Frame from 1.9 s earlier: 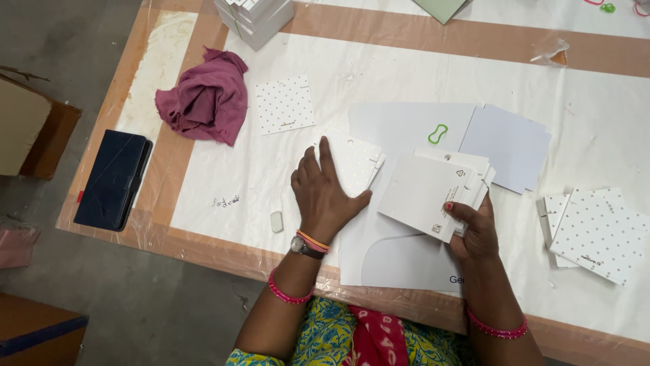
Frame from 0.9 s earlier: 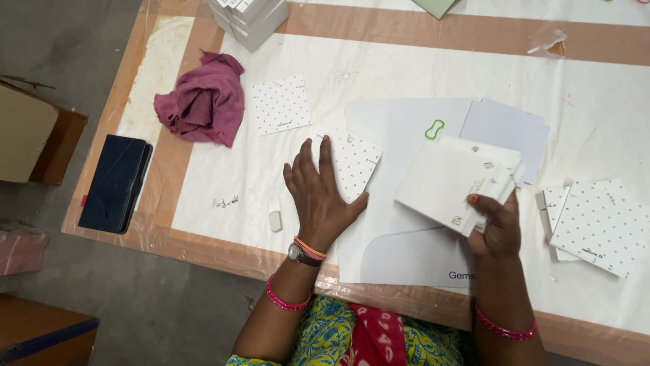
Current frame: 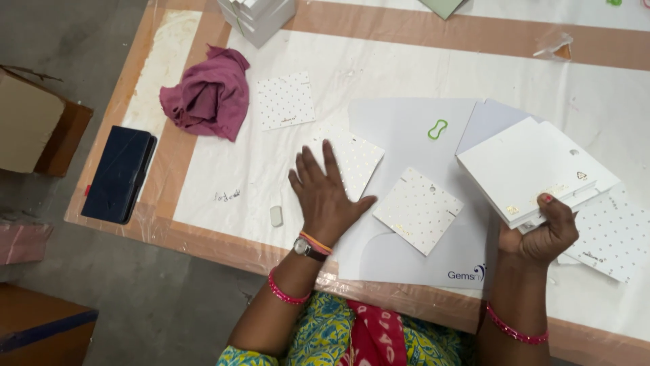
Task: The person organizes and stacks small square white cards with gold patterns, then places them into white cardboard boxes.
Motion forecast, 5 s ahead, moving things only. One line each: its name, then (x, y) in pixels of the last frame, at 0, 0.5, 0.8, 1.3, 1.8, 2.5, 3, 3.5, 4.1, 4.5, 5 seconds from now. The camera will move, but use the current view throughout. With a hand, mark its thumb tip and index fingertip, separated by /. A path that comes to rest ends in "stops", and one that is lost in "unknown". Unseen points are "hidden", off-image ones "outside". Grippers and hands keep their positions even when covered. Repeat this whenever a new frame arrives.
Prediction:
thick stack of white dotted cards: (535, 173) (535, 171) (537, 168) (528, 170) (526, 171) (534, 166) (531, 167) (497, 176) (463, 179) (488, 174) (487, 174)
thin stack of white dotted cards: (417, 210) (417, 210) (426, 203) (418, 208) (418, 208) (432, 213) (433, 212) (439, 229) stops
left hand: (375, 197)/(323, 139) (393, 208)/(346, 151) (448, 245)/(408, 182) (370, 195)/(319, 141) (368, 190)/(321, 138) (396, 249)/(427, 168) (388, 235)/(442, 171) (408, 220)/(395, 155) (445, 235)/(405, 145) (355, 171)/(406, 150) (344, 158)/(397, 144)
right hand: (543, 196)/(560, 158) (543, 195)/(560, 158) (546, 194)/(563, 159) (536, 197)/(555, 157) (531, 196)/(551, 157) (544, 194)/(560, 156) (544, 193)/(564, 156) (514, 210)/(552, 154) (487, 194)/(498, 148) (497, 199)/(522, 151) (496, 203)/(520, 148)

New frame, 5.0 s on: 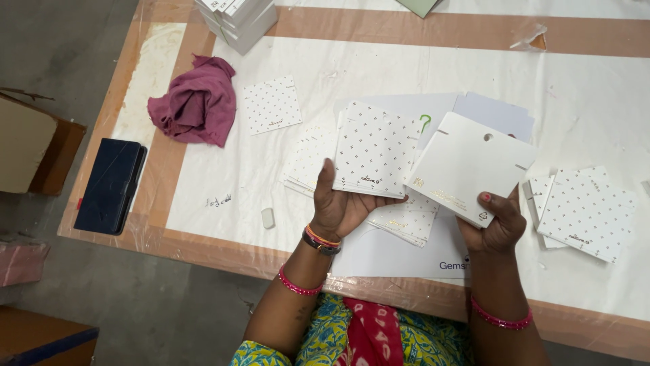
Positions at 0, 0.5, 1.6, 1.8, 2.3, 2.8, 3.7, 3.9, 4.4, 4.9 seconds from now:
thick stack of white dotted cards: (467, 169) (438, 173) (422, 178) stops
left hand: (329, 160)/(382, 144) (397, 190)/(384, 143) (363, 171)/(375, 144) (416, 193)/(393, 144) (384, 177)/(385, 143) (382, 177)/(383, 142) (418, 199)/(391, 150) (364, 166)/(381, 144) (418, 205)/(395, 153) (382, 182)/(382, 149)
right hand: (479, 196)/(499, 142) (444, 192)/(466, 144) (453, 194)/(444, 159) (452, 188)/(433, 163) (446, 191)/(435, 164) (442, 185)/(432, 163) (431, 188)/(427, 161) (435, 191)/(429, 164) (438, 191)/(431, 161) (442, 187)/(427, 161)

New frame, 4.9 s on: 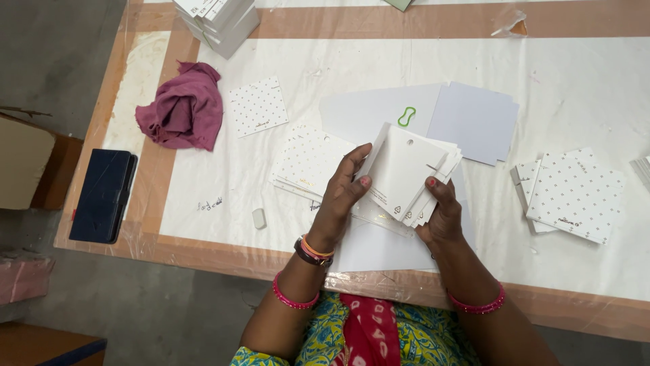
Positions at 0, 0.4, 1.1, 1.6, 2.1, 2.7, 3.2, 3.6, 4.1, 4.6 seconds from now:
thick stack of white dotted cards: (410, 175) (414, 176) (405, 173) (401, 178) (410, 179) (407, 180) (413, 165) (409, 176) (401, 161) (402, 165)
left hand: (369, 179)/(369, 146) (413, 211)/(379, 152) (324, 161)/(348, 156) (356, 222)/(387, 196) (383, 220)/(400, 197) (384, 204)/(372, 156) (387, 186)/(363, 140) (388, 186)/(381, 166) (381, 188)/(366, 147) (378, 187)/(357, 146)
right hand: (430, 182)/(416, 156) (432, 178)/(420, 158) (447, 173)/(429, 157) (443, 174)/(420, 157) (422, 181)/(423, 157) (416, 203)/(433, 154) (414, 181)/(457, 133) (430, 168)/(438, 139) (416, 185)/(443, 137) (416, 190)/(437, 149)

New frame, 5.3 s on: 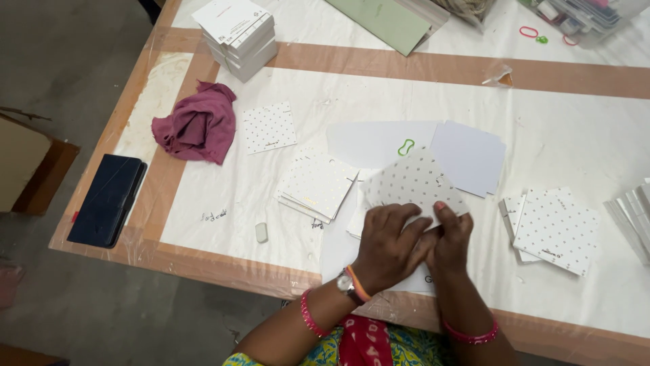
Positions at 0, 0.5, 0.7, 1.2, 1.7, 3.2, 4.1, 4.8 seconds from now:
thick stack of white dotted cards: (414, 188) (408, 212) (399, 212) (406, 206) (404, 204) (405, 200) (332, 119) (336, 115)
thin stack of white dotted cards: (361, 213) (361, 213) (361, 213) (361, 213) (361, 213) (361, 213) (361, 213) (393, 228)
left hand: (426, 236)/(423, 212) (393, 229)/(384, 173) (396, 232)/(380, 171) (397, 220)/(402, 177) (381, 219)/(363, 168) (383, 211)/(379, 185) (322, 123)/(309, 127) (375, 247)/(404, 180)
right hand: (438, 207)/(441, 211) (418, 224)/(431, 195) (415, 212)/(424, 190) (432, 211)/(425, 181) (428, 210)/(423, 186) (427, 207)/(434, 177) (396, 217)/(429, 179) (397, 249)/(434, 194)

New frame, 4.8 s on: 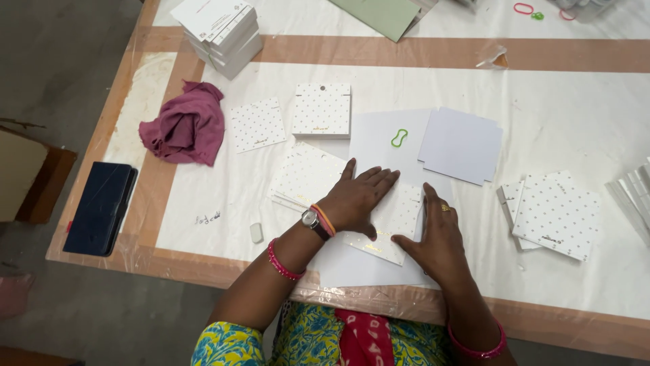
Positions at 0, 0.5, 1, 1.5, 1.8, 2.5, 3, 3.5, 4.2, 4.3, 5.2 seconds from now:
thin stack of white dotted cards: (386, 222) (383, 225) (397, 197) (485, 203) (433, 228) (414, 217) (395, 190) (404, 201) (391, 188) (359, 148) (327, 113)
left hand: (371, 241)/(398, 170) (377, 222)/(386, 188) (382, 211)/(375, 168) (379, 238)/(376, 171) (373, 220)/(367, 170) (382, 223)/(389, 204) (372, 193)/(364, 158) (374, 198)/(366, 166) (356, 188)/(353, 170) (331, 156)/(330, 140) (284, 132)/(275, 125)
right hand: (393, 242)/(429, 184) (391, 238)/(431, 176) (415, 209)/(421, 190) (514, 214)/(525, 193) (459, 227)/(459, 213) (434, 225)/(454, 213) (409, 199)/(421, 172) (428, 204)/(429, 181) (416, 201)/(418, 199) (414, 191)/(415, 167) (410, 195)/(409, 184)

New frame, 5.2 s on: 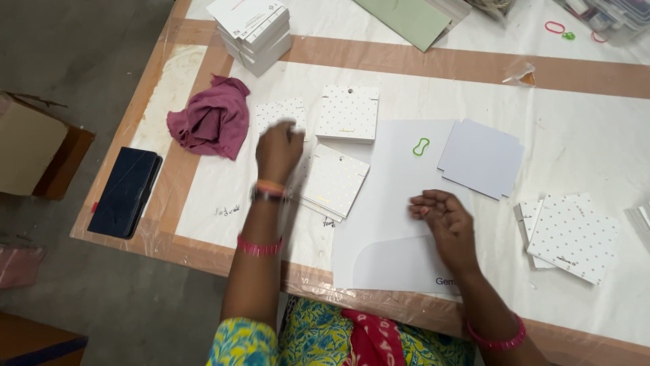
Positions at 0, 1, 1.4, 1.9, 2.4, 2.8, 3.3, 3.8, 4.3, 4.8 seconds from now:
medium stack of white dotted cards: (331, 182) (392, 193) (399, 195) (400, 216) (345, 106) (352, 112) stops
single white dotted card: hidden (321, 191) (321, 191) (321, 191) (321, 191) (321, 191) (329, 191) (328, 193) (317, 200) (348, 99)
left hand: (304, 133)/(295, 125) (367, 200)/(362, 167) (378, 195)/(375, 173) (378, 213)/(379, 191) (328, 99)/(327, 91) (326, 173)/(287, 142) (338, 202)/(302, 155) (315, 212)/(319, 159) (306, 203)/(307, 165) (328, 93)/(323, 78)
right hand: (427, 205)/(425, 193) (402, 212)/(415, 178) (412, 197)/(418, 178) (420, 211)/(415, 197) (423, 206)/(428, 189) (413, 209)/(416, 195) (407, 214)/(410, 200) (407, 214)/(408, 202) (405, 216)/(407, 203) (405, 208)/(406, 195)

